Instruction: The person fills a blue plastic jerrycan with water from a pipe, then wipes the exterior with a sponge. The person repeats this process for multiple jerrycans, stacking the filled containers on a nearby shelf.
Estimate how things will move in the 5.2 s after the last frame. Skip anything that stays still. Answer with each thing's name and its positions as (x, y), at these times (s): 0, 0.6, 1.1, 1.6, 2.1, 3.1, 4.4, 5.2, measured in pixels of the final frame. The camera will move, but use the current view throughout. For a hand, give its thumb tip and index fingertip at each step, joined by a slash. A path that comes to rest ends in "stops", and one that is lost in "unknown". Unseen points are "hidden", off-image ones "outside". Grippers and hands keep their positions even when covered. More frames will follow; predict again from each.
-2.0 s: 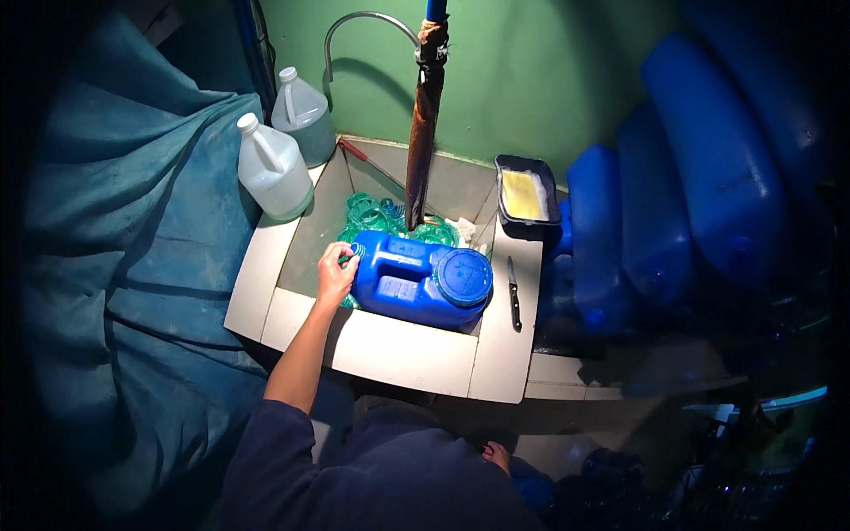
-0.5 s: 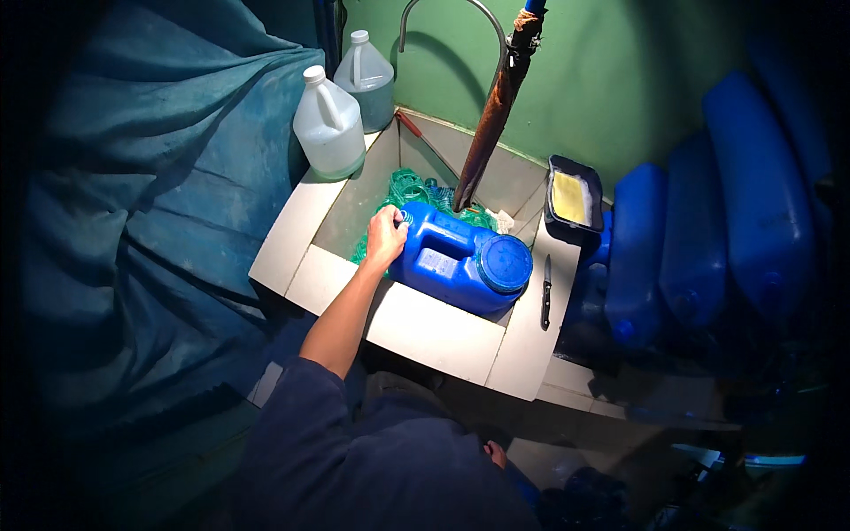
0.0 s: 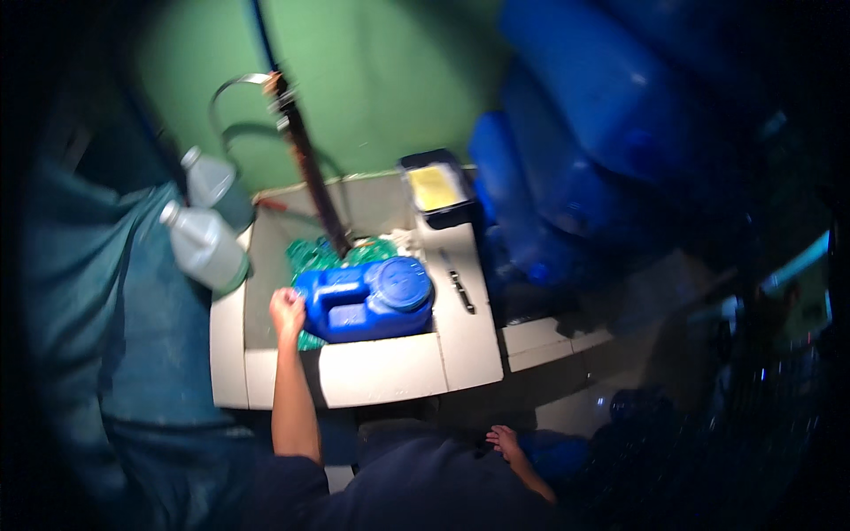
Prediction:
left hand: (297, 299)/(293, 299) (285, 288)/(278, 276) (286, 296)/(287, 280) (296, 313)/(293, 312) (298, 320)/(294, 320) (300, 323)/(294, 322) (306, 313)/(299, 294) (294, 313)/(299, 299)
right hand: (493, 427)/(490, 427) (474, 426)/(472, 427) (471, 419)/(468, 420) (474, 421)/(472, 423) (480, 417)/(478, 417) (474, 421)/(472, 422) (490, 423)/(486, 422) (517, 427)/(515, 426)

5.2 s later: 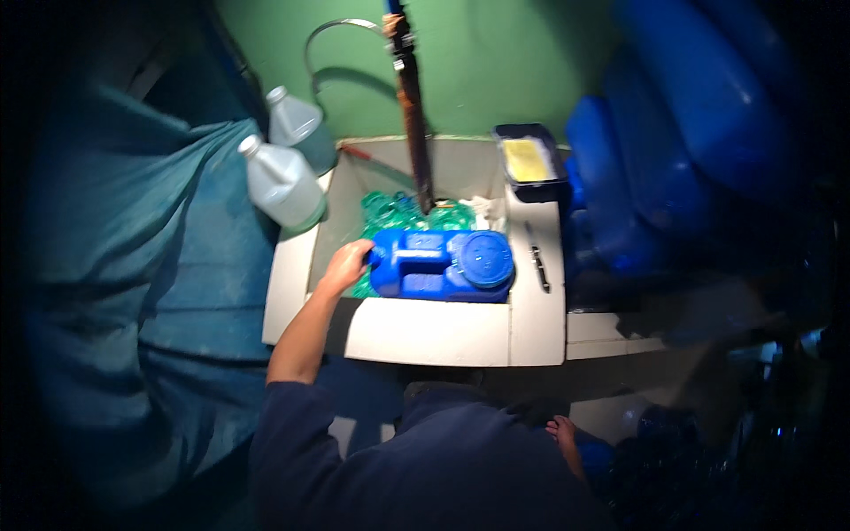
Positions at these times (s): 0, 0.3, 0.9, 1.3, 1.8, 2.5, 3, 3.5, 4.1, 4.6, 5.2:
blue plastic jerrycan: (440, 265) (437, 266) (432, 264) (437, 263) (429, 265) (436, 260) (437, 263) (433, 267) (434, 271) (421, 270) (420, 271)
black-handled knife: (538, 260) (538, 260) (538, 260) (538, 260) (538, 260) (539, 249) (498, 242) (491, 241) (540, 250) (544, 259) (544, 259)
large green plastic cap seal: (486, 283) (486, 283) (486, 283) (486, 283) (486, 283) (486, 283) (486, 283) (486, 283) (486, 283) (469, 241) (478, 237)
left hand: (364, 263)/(372, 250) (361, 255)/(366, 252) (362, 261)/(363, 252) (364, 226)/(349, 228) (379, 242)/(372, 244) (358, 232)/(348, 212) (478, 238)/(469, 219) (475, 246)/(465, 229) (475, 254)/(466, 229) (459, 249)/(458, 231) (459, 244)/(460, 237)
right hand: (555, 417)/(554, 416) (547, 414)/(546, 414) (455, 267)/(475, 232) (463, 263)/(481, 228) (459, 265)/(492, 232) (539, 266)/(544, 248) (507, 260)/(505, 245) (499, 249)/(499, 235) (542, 259)/(549, 245) (467, 240)/(470, 235) (485, 236)/(489, 243)

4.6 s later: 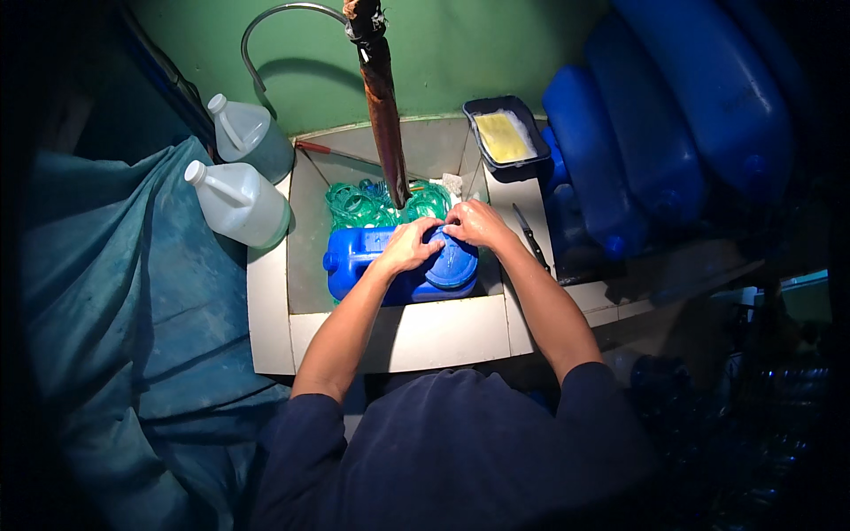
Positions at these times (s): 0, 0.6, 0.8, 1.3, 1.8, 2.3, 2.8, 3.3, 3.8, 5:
blue plastic jerrycan: (401, 264) (400, 266) (400, 264) (398, 264) (393, 262) (394, 262) (396, 260) (399, 262) (385, 256) (397, 260)
large green plastic cap seal: (449, 230) (459, 219) (466, 220) (475, 226) (486, 231) (483, 232) (482, 237) (486, 248) (493, 248) (401, 312)
left hand: (441, 242)/(437, 222) (441, 236)/(439, 227) (441, 234)/(438, 226) (434, 231)/(433, 227) (427, 223)/(425, 227) (423, 217)/(420, 216) (425, 224)/(422, 220) (426, 226)/(423, 221) (407, 218)/(404, 210) (419, 229)/(419, 217)
right hand: (449, 231)/(450, 225) (465, 221)/(469, 227) (468, 234)/(474, 247) (467, 236)/(469, 241) (463, 239)/(463, 248) (469, 239)/(468, 242) (470, 245)/(469, 256) (477, 251)/(475, 256) (462, 249)/(463, 258) (393, 312)/(413, 309)

